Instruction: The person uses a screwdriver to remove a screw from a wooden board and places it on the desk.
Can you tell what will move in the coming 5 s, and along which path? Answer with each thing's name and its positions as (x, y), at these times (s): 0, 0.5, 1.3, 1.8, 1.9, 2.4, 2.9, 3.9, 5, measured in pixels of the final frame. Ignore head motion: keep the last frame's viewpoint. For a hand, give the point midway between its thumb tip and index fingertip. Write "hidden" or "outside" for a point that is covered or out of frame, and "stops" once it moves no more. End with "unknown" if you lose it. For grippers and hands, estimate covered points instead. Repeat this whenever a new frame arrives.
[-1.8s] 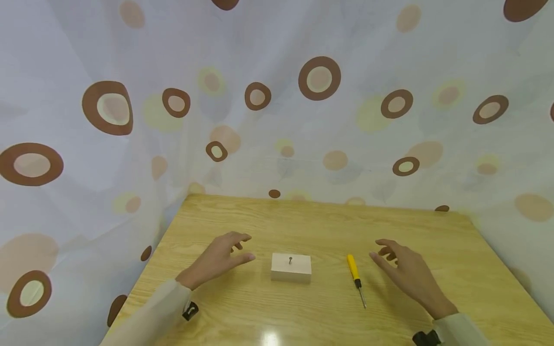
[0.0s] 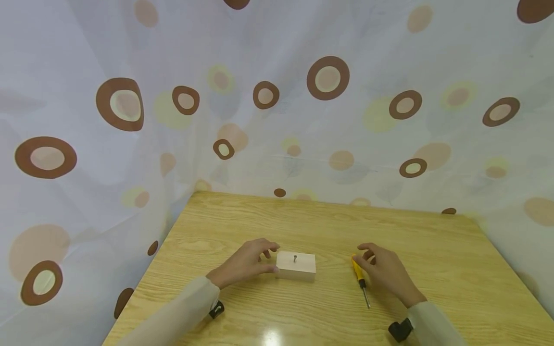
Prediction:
yellow-handled screwdriver: (360, 277) (360, 277) (360, 275) (360, 274) (360, 272) (357, 261) (351, 251) (333, 240) (314, 237)
right hand: (358, 249) (353, 248) (353, 254) (353, 250) (353, 248) (351, 235) (346, 226) (333, 217) (318, 216)

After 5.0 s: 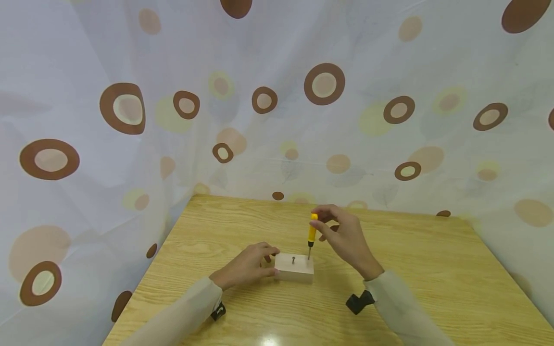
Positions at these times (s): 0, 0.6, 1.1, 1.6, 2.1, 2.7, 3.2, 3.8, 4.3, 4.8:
yellow-handled screwdriver: (312, 236) (301, 236) (298, 237) (298, 238) stops
right hand: (315, 217) (307, 218) (304, 219) (299, 221) (299, 227) stops

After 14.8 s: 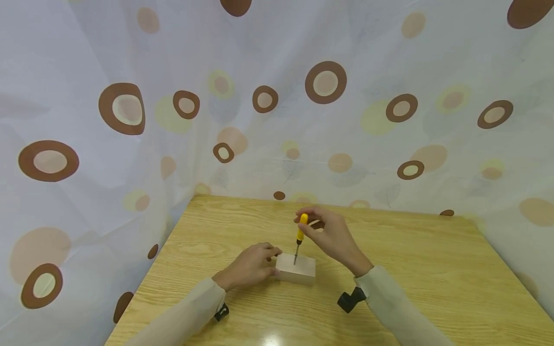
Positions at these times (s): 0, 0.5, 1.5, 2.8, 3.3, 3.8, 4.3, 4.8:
yellow-handled screwdriver: (300, 235) (300, 235) (320, 236) (349, 250) (362, 262) (368, 270) (371, 276) (373, 280)
right hand: (302, 219) (303, 217) (324, 215) (351, 227) (361, 238) (368, 246) (370, 249) (369, 253)

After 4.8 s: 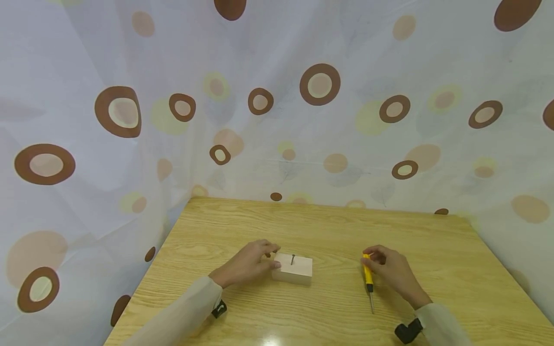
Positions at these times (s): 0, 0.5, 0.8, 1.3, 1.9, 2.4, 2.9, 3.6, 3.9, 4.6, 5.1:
small dark metal screw: (293, 259) (293, 259) (293, 260) (293, 260) (294, 255) (279, 249) (261, 251) (248, 251) (244, 253) (241, 259) hidden
left hand: (287, 253) (300, 249) (303, 253) (303, 257) (301, 250) (286, 245) (269, 248) (256, 247) (253, 250) (249, 256) (249, 258)

